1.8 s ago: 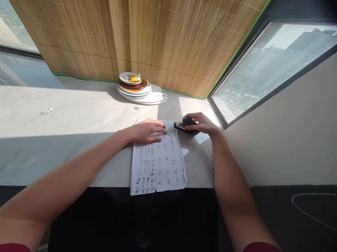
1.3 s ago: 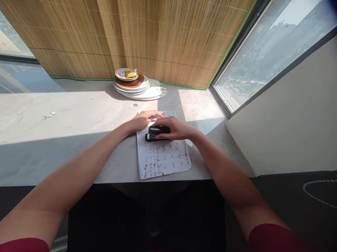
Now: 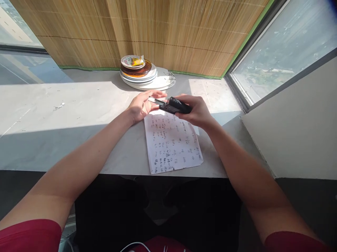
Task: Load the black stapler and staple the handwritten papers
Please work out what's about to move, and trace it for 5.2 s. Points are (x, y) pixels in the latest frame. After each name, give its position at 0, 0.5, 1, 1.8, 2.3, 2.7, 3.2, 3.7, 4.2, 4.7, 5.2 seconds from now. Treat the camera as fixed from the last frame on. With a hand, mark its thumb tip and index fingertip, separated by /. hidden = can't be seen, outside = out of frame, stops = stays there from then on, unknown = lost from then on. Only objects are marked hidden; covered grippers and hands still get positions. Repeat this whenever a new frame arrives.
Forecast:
black stapler: (175, 106) (176, 103) (170, 125) (170, 129) (170, 129) (170, 129) (170, 124) (174, 111) (174, 110) stops
small strip of staples: (142, 96) (142, 96) (142, 96) (142, 96) (142, 96) (143, 97) (149, 90) hidden hidden hidden hidden
left hand: (157, 93)/(164, 97) (156, 95)/(163, 100) (153, 102)/(156, 99) (171, 104)/(172, 102) (143, 96)/(145, 94) (140, 99)/(142, 99) (147, 86)/(147, 96) (158, 91)/(155, 98) (160, 102)/(161, 100) (157, 110)/(164, 107) (155, 113)/(163, 108)
right hand: (175, 116)/(168, 106) (173, 113)/(166, 106) (173, 130)/(166, 123) (166, 110)/(163, 107) (196, 99)/(200, 100) (193, 101)/(197, 99) (175, 127)/(173, 123) (176, 115)/(179, 112) stops

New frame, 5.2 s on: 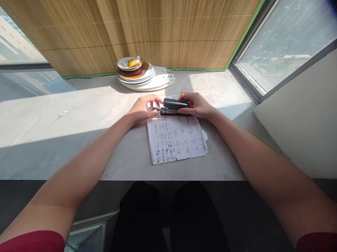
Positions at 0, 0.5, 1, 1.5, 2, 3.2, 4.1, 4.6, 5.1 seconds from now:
black stapler: (175, 106) (178, 106) (188, 98) (178, 108) (194, 98) (185, 101) (188, 99) (175, 103) (194, 118)
handwritten white papers: (175, 131) (175, 131) (175, 131) (175, 131) (161, 129) (166, 132) (166, 130) (168, 131) (196, 135)
left hand: (155, 113)/(163, 107) (157, 111)/(162, 109) (159, 108)/(161, 104) (168, 112)/(166, 102) (161, 113)/(163, 111) (165, 125)/(175, 117) (164, 124)/(174, 117) (153, 99)/(159, 99) (147, 102)/(153, 106)
right hand: (178, 112)/(181, 107) (181, 108)/(183, 103) (188, 97)/(187, 91) (180, 104)/(177, 99) (196, 96)/(195, 92) (181, 103)/(176, 98) (182, 104)/(179, 96) (169, 100)/(172, 87) (184, 124)/(191, 118)

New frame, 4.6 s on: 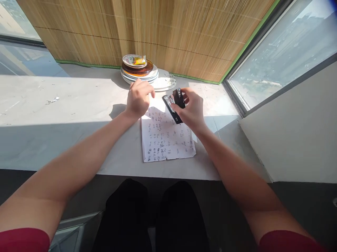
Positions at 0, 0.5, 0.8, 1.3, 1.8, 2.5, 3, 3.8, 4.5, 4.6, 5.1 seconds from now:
black stapler: (175, 106) (191, 121) (191, 122) (154, 121) (172, 123) (176, 119) (176, 101) (176, 105) stops
handwritten white papers: (167, 131) (189, 138) (188, 137) (158, 143) (174, 141) (176, 136) stops
left hand: (156, 99)/(160, 100) (148, 101)/(154, 106) (147, 100)/(153, 105) (135, 91)/(141, 96) (139, 95)/(143, 99) (160, 110)/(154, 113) (161, 110)/(156, 111) (160, 112)/(158, 109) (161, 116)/(159, 102) stops
right hand: (171, 102)/(175, 91) (182, 126)/(188, 122) (193, 100)/(198, 104) (144, 104)/(146, 95) (164, 105)/(167, 98) (174, 99)/(176, 105) (178, 99)/(172, 90) (177, 101)/(174, 91) (188, 101)/(182, 96) (188, 101)/(182, 96) (179, 104)/(178, 99)

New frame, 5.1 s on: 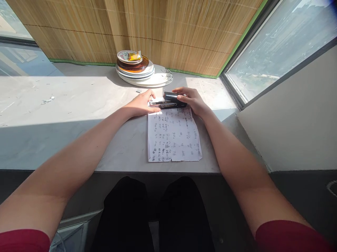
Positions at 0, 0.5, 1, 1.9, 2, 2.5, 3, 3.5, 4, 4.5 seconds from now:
black stapler: (173, 100) (170, 89) (170, 91) (166, 104) (166, 104) (166, 104) (166, 104) (166, 104) (171, 101) (174, 98)
left hand: (158, 112)/(154, 100) (157, 95)/(150, 95) (155, 91)/(150, 92) (155, 88)/(151, 84) (157, 90)/(152, 84) (158, 87)/(151, 85) (145, 98)/(144, 96) (142, 94)/(144, 94) (153, 90)/(152, 91) (155, 94)/(156, 93)
right hand: (176, 99)/(174, 94) (172, 93)/(169, 88) (168, 96)/(168, 88) (162, 101)/(155, 95) (162, 100)/(155, 96) (162, 99)/(159, 92) (193, 92)/(194, 94) (196, 89)/(197, 91) (169, 107)/(168, 95) (171, 103)/(171, 90)

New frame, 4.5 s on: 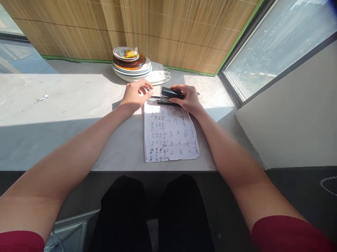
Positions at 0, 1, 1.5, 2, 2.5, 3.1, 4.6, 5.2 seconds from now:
black stapler: (172, 96) (172, 96) (172, 96) (165, 105) (187, 85) (180, 96) (173, 98) (173, 98)
handwritten white papers: (170, 130) (170, 130) (170, 130) (170, 130) (157, 123) (152, 123) stops
left hand: (153, 92)/(153, 91) (153, 100)/(153, 96) (152, 98)/(153, 95) (158, 108)/(159, 100) (151, 103)/(153, 102) (156, 105)/(161, 95) (158, 112)/(169, 108) (159, 112)/(171, 108)
right hand: (169, 101)/(169, 88) (169, 101)/(169, 87) (171, 100)/(170, 87) (165, 108)/(163, 97) (187, 88)/(186, 77) (180, 97)/(178, 87) (168, 98)/(165, 90) (166, 98)/(164, 90)

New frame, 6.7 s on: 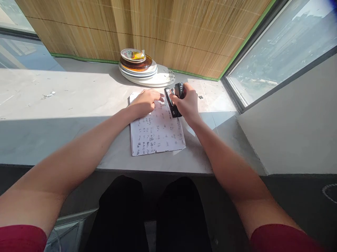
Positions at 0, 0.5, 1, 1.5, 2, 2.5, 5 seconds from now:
black stapler: (175, 99) (191, 106) (187, 107) (169, 120) (170, 117) (169, 116) (173, 104)
handwritten white papers: (156, 123) (179, 122) (170, 122) (161, 147) (160, 140) stops
left hand: (159, 102)/(163, 104) (148, 95)/(156, 98) (146, 94)/(155, 97) (146, 89)/(151, 92) (149, 87)/(153, 92) (160, 106)/(165, 104) (162, 107)/(168, 107)
right hand: (171, 93)/(174, 89) (181, 106)/(186, 103) (178, 100)/(180, 95) (156, 112)/(151, 102) (161, 110)/(159, 95) (162, 110)/(163, 92) (180, 100)/(177, 105)

